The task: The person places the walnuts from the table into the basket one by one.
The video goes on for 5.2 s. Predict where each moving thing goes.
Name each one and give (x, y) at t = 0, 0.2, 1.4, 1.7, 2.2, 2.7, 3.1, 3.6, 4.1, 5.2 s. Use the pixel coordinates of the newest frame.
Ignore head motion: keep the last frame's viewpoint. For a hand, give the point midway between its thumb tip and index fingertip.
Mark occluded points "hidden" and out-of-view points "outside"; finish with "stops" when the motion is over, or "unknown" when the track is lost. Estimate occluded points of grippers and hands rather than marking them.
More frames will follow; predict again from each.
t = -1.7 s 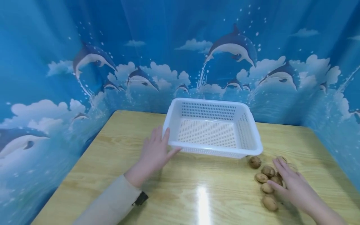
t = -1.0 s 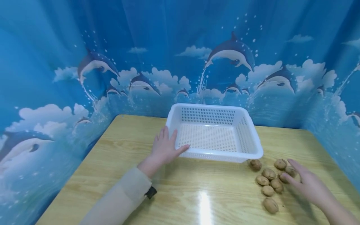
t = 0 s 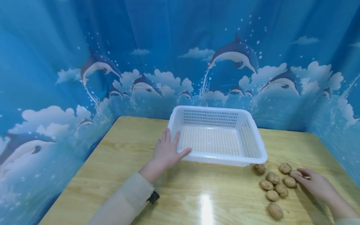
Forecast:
small pale walnut: (296, 175) (296, 175) (289, 155) (279, 144) (252, 129) (233, 118) (216, 115) (201, 119) (194, 126) (192, 129)
right hand: (296, 171) (295, 171) (287, 152) (277, 141) (250, 127) (232, 117) (217, 115) (201, 120) (194, 126) (227, 111)

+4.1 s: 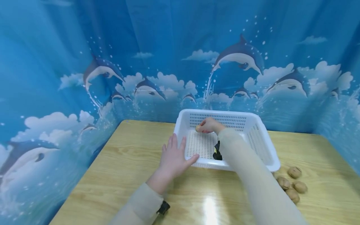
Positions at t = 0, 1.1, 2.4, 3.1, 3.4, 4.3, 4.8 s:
light brown walnut: (294, 173) (294, 173) (294, 173) (294, 173) (295, 172) (297, 155) (283, 139)
right hand: (198, 129) (232, 114) (284, 142) (296, 167) (294, 168) (296, 153) (282, 137)

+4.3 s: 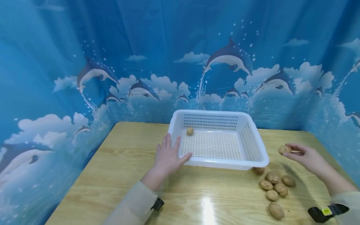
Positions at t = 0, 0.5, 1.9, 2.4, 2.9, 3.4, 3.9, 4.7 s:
light brown walnut: (285, 150) (270, 135) (228, 122) (213, 120) (204, 127) (200, 132) (197, 132) (197, 132)
right hand: (285, 149) (270, 133) (226, 120) (211, 120) (203, 127) (200, 132) (207, 119) (252, 124)

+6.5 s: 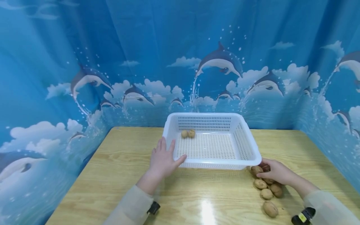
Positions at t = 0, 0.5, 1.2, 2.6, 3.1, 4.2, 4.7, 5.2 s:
dark brown walnut: (257, 171) (265, 168) (272, 152) (232, 133) (225, 128) (214, 122) (210, 123) (205, 130)
right hand: (254, 169) (263, 168) (272, 151) (231, 132) (224, 126) (213, 121) (209, 123) (204, 131)

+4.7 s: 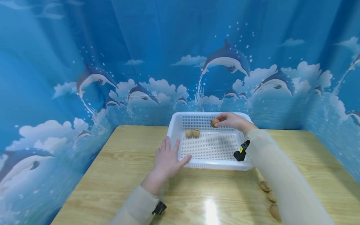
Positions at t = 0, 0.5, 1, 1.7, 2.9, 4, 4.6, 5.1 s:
dark brown walnut: (215, 123) (210, 130) (206, 134) stops
right hand: (214, 123) (209, 131) (206, 134) (212, 126) (252, 133) (286, 167) (290, 179) (292, 177)

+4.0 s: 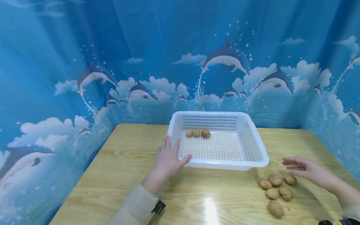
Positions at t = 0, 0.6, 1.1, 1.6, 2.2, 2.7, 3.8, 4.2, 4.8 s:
oval tan walnut: (290, 179) (290, 179) (293, 178) (289, 168) (286, 156) (279, 147) (247, 130) (239, 126) (228, 124)
right hand: (285, 165) (289, 177) (291, 175) (288, 166) (285, 154) (278, 145) (246, 128) (237, 124) (226, 123)

